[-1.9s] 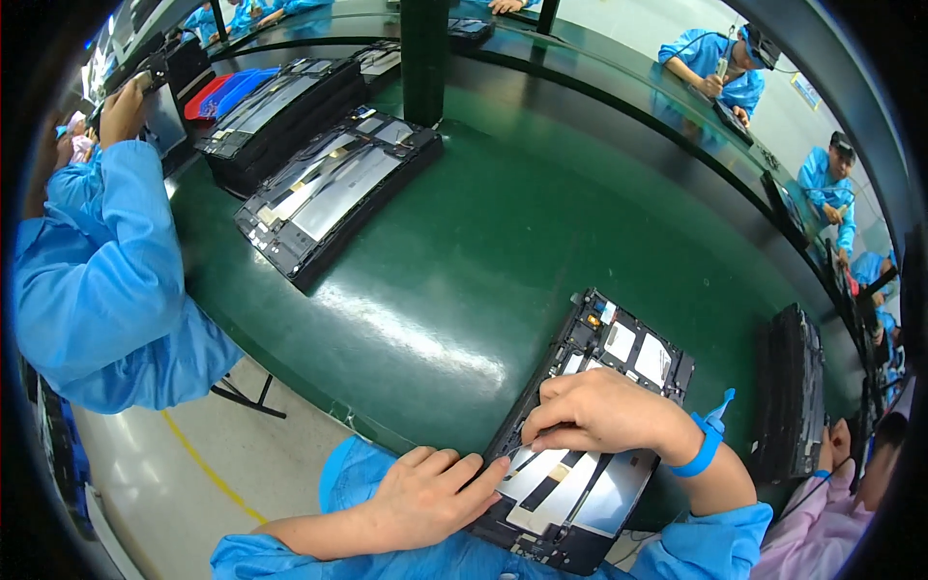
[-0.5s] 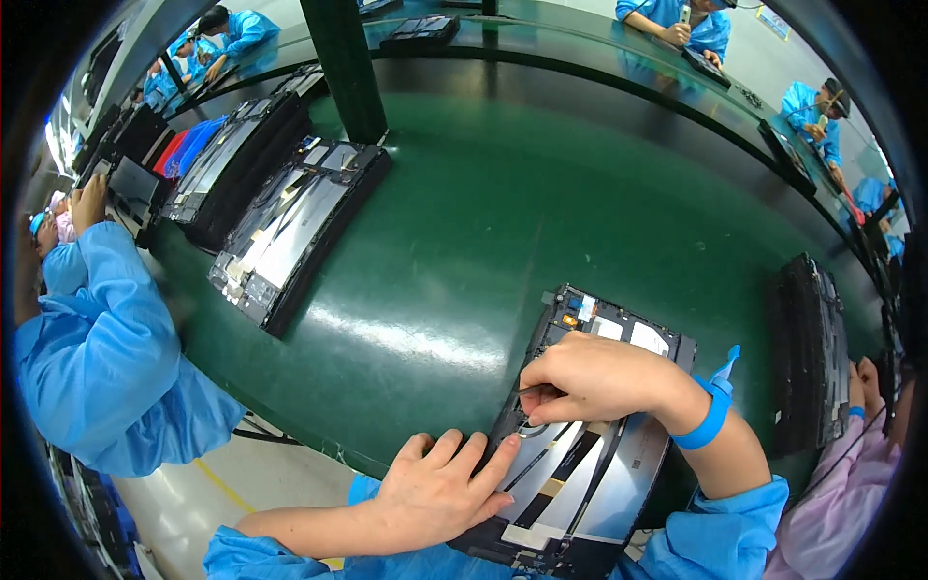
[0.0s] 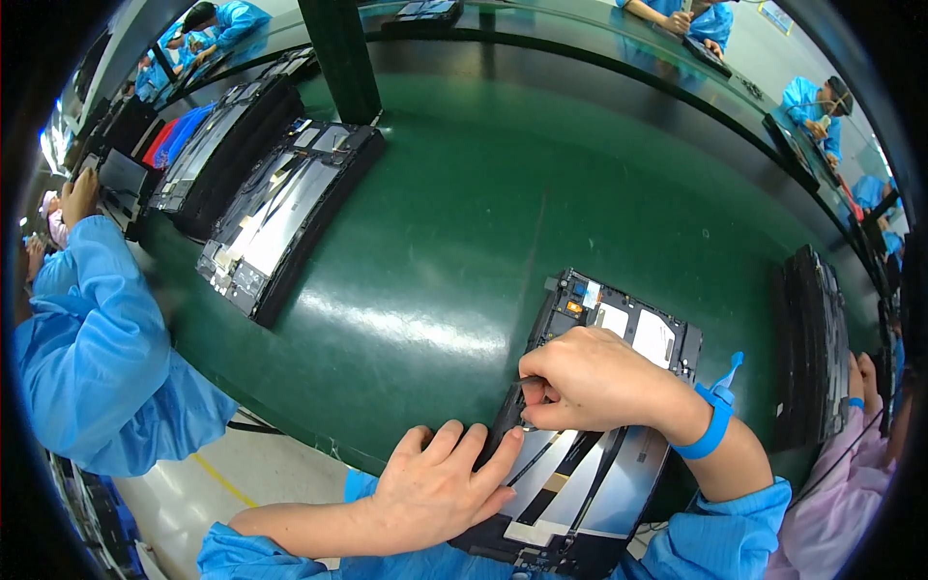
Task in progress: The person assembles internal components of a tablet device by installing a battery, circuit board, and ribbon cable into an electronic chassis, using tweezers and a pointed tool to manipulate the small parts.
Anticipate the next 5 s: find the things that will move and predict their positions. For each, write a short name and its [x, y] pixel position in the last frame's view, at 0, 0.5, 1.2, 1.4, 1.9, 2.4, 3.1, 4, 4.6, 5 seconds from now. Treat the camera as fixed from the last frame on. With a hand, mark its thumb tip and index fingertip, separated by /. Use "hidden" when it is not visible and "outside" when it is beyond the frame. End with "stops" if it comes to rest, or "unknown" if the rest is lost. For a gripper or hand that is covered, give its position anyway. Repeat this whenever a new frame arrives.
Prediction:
open tablet chassis: [592, 423] [593, 426] [587, 420] [587, 420] [578, 415] [571, 422] [570, 414] [567, 414] [581, 416] [582, 414]
black tweezers: [532, 381] [541, 349] [551, 307] [546, 307] [654, 312] [613, 367] [592, 371] [590, 310] [583, 302] [577, 298]
left hand: [503, 490]/[515, 435] [515, 491]/[521, 434] [539, 353]/[526, 325] [538, 358]/[523, 327] [539, 355]/[529, 324] [552, 353]/[539, 325] [550, 357]/[536, 327] [553, 356]/[539, 324] [538, 395]/[551, 356] [534, 399]/[546, 357]
right hand: [538, 413]/[547, 398] [560, 369]/[571, 355] [566, 342]/[562, 331] [558, 339]/[562, 328] [608, 327]/[599, 333] [576, 396]/[576, 380] [553, 385]/[568, 380] [571, 342]/[579, 323] [563, 336]/[583, 322] [565, 341]/[575, 329]

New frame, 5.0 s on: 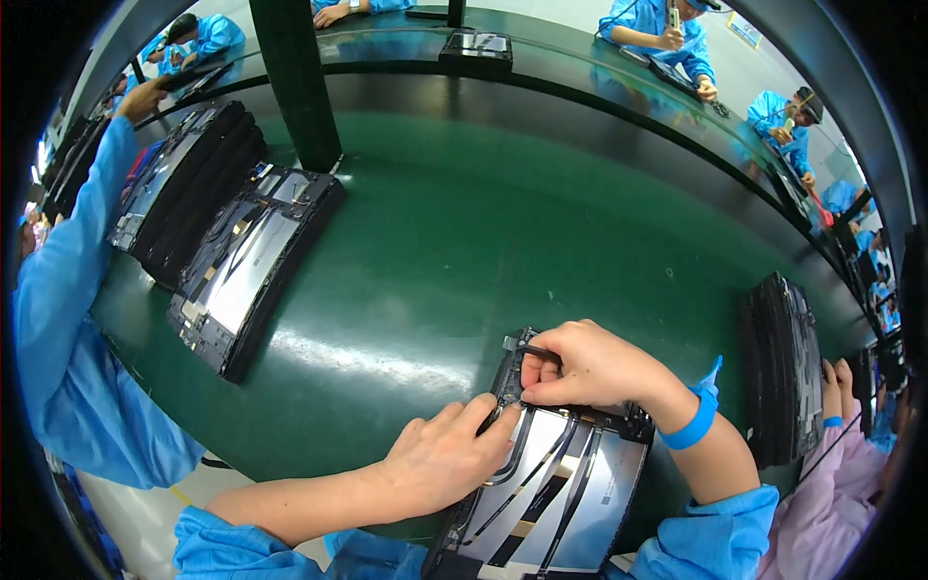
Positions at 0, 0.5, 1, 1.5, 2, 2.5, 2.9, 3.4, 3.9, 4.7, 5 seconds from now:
open tablet chassis: [548, 467] [553, 480] [554, 459] [245, 263] [237, 248] stops
open tablet chassis: [798, 362] [798, 362] [798, 362] [798, 362] [798, 362] [798, 362] [802, 362] [687, 387] [514, 430] [556, 472] [536, 488]
black tweezers: [539, 352] [529, 352] [632, 516] hidden hidden hidden hidden hidden hidden [650, 365] [550, 405]
left hand: [501, 451]/[510, 410] [500, 450]/[517, 404] [477, 515]/[457, 474] [197, 267]/[206, 256] [261, 271]/[253, 259] [758, 422]/[739, 375] [778, 418]/[751, 365] [570, 465]/[569, 364] [413, 555]/[403, 492] outside/[457, 547] outside/[476, 545]
right hand: [529, 396]/[539, 382] [530, 396]/[544, 373] [610, 523]/[608, 505] [261, 313]/[294, 320] [357, 280]/[386, 296] [813, 361]/[809, 370] [814, 369]/[808, 388] [688, 419]/[697, 413] [598, 389]/[625, 370] [631, 382]/[651, 357] [548, 415]/[541, 397]

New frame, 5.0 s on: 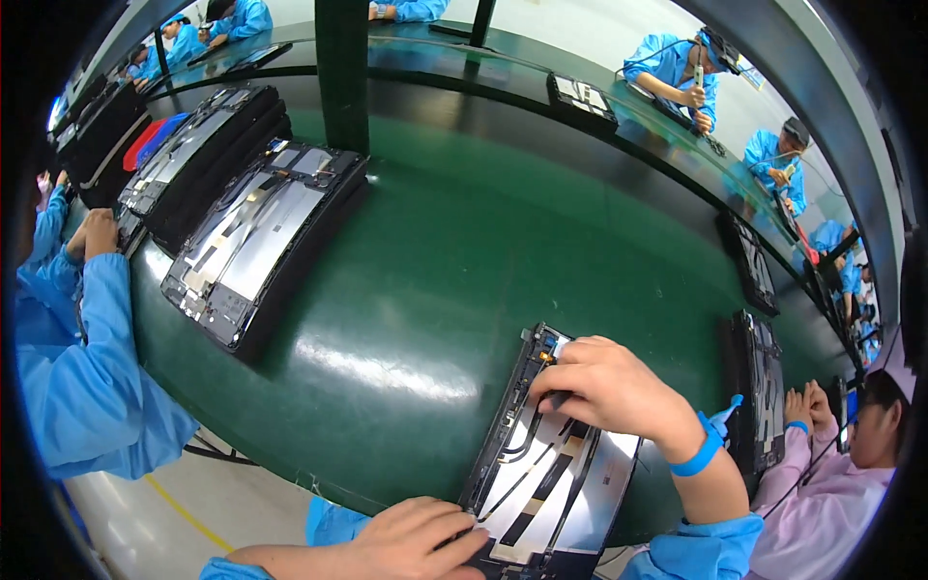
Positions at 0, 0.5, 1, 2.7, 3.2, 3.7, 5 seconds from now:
open tablet chassis: [558, 457] [546, 430] [566, 418] [573, 423] [577, 420] [582, 420] [592, 411]
black tweezers: [557, 399] hidden hidden [578, 376] [573, 383] [572, 380] hidden
left hand: [485, 574]/[483, 529] [515, 539]/[530, 494] [510, 504]/[516, 468] [514, 403]/[503, 386] [505, 408]/[498, 389] [506, 401]/[499, 386] [517, 386]/[553, 331]
right hand: [555, 408]/[549, 390] [537, 405]/[521, 399] [587, 363]/[585, 358] [557, 382]/[565, 375] [553, 385]/[565, 379] [556, 384]/[566, 379] [562, 438]/[567, 430]

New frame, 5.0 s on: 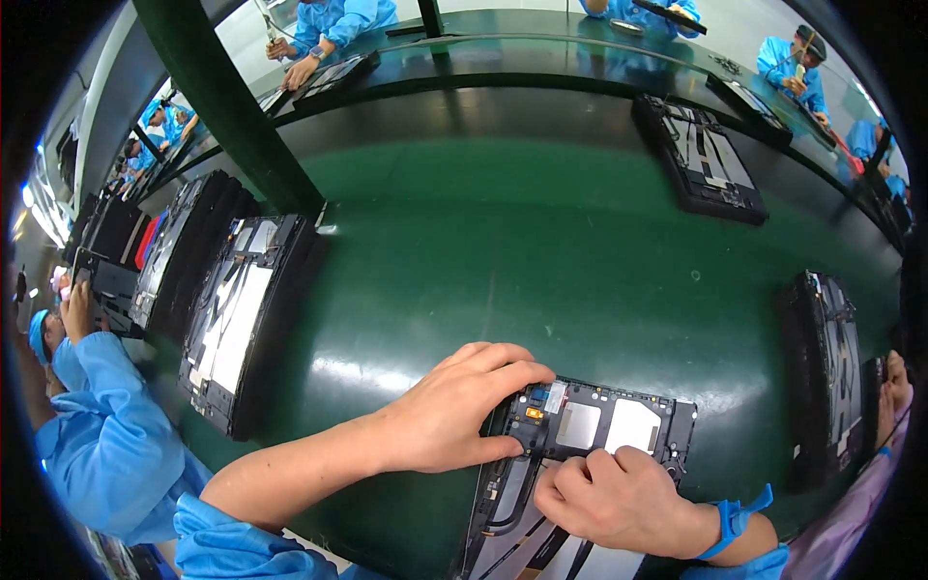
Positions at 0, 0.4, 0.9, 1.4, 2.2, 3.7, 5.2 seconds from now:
open tablet chassis: [577, 490] [580, 485] [578, 500] [574, 506] [582, 519] [586, 505] [585, 505]
black tweezers: hidden hidden hidden [688, 444] [677, 451] [685, 442] [683, 401]
left hand: [510, 440]/[545, 369] [517, 443]/[577, 368] [534, 432]/[602, 369] [601, 511]/[549, 483] [596, 494]/[575, 445] [618, 494]/[651, 468] [623, 510]/[654, 463]
right hand: [572, 491]/[576, 484] [564, 495]/[573, 484] [594, 483]/[602, 472] [665, 448]/[674, 442] [660, 459]/[671, 454] [670, 472]/[684, 463] [673, 426]/[677, 419]

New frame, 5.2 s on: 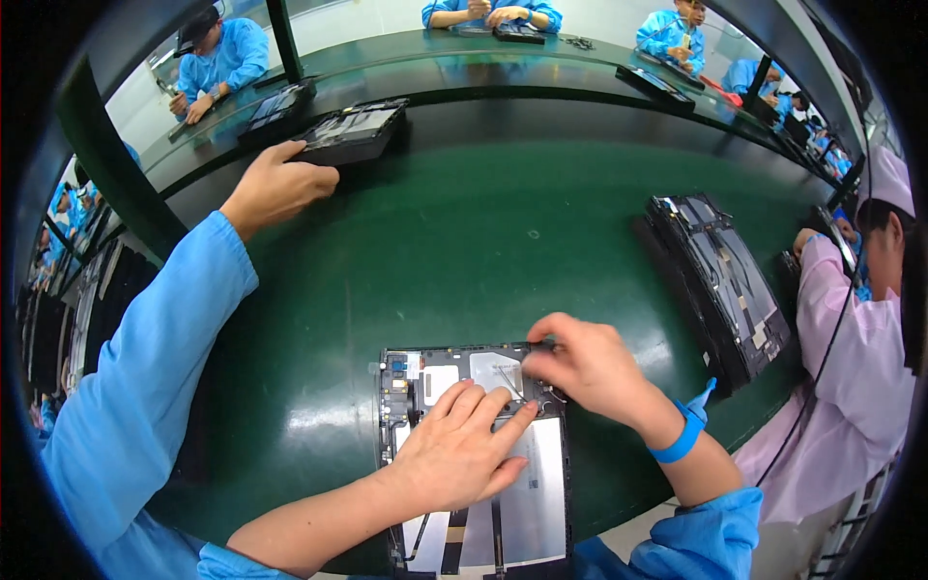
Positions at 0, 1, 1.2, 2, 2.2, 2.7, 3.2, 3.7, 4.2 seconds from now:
open tablet chassis: [476, 461] [476, 450] [476, 449] [475, 451] [474, 451] [474, 452] [474, 454] [475, 481] [446, 492]
black tweezers: [539, 345] [591, 418] [568, 460] [602, 419] [602, 416] [591, 417] [595, 410] [647, 373] [405, 467]
right hand: [535, 370]/[541, 363] [561, 427]/[569, 416] [557, 453]/[558, 442] [567, 431]/[570, 420] [567, 429]/[571, 419] [555, 418]/[566, 416] [554, 411]/[562, 413] [629, 363]/[620, 378] [419, 493]/[406, 473]

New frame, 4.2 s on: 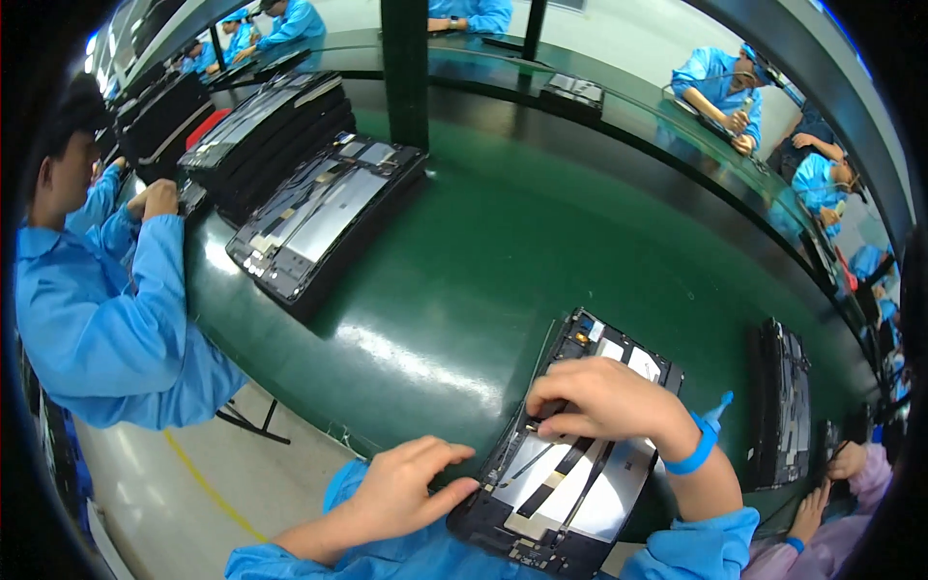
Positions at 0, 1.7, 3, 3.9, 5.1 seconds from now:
open tablet chassis: [573, 442] [581, 442] [584, 442] [587, 439] [589, 432]
left hand: [474, 482]/[468, 451] [477, 508]/[491, 475] [494, 511]/[503, 453] [507, 510]/[515, 463] [511, 516]/[527, 462]
right hand: [550, 434]/[547, 413] [537, 426]/[538, 419] stops

